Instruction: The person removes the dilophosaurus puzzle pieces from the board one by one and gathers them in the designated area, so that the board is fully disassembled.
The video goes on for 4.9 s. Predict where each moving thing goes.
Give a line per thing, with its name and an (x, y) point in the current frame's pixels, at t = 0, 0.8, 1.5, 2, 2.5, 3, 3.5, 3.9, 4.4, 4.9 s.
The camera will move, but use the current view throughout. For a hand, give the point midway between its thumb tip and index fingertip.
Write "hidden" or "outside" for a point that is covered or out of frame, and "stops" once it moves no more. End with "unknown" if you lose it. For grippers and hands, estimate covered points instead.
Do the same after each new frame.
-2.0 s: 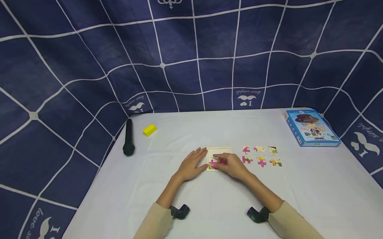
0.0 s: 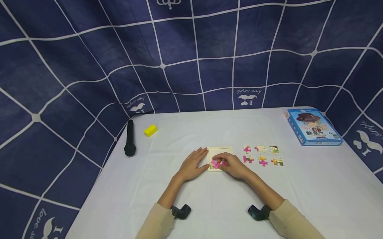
pink and green corner puzzle piece: (214, 164) (214, 164) (237, 163) (250, 171) stops
right hand: (214, 165) (213, 164) (237, 162) (250, 170) (251, 170) (244, 168) (224, 165) stops

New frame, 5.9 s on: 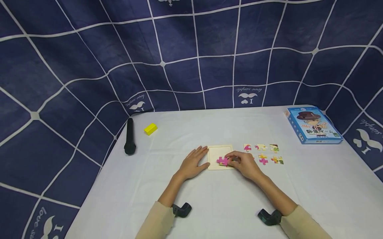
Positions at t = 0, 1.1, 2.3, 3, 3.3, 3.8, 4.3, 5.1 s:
mostly pink edge puzzle piece: (223, 161) (265, 171) stops
green, yellow and pink corner puzzle piece: (231, 163) (231, 163) (231, 163) (230, 162) (231, 162) (230, 162) (229, 161) (249, 159)
right hand: (226, 162) (269, 171) (254, 166) (229, 163) (228, 164) (228, 163) (228, 162) (249, 160)

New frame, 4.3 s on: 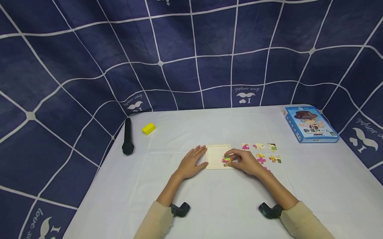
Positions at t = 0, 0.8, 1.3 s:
green, yellow and pink corner puzzle piece: (227, 161) (247, 159) (278, 166)
right hand: (226, 162) (247, 159) (279, 164)

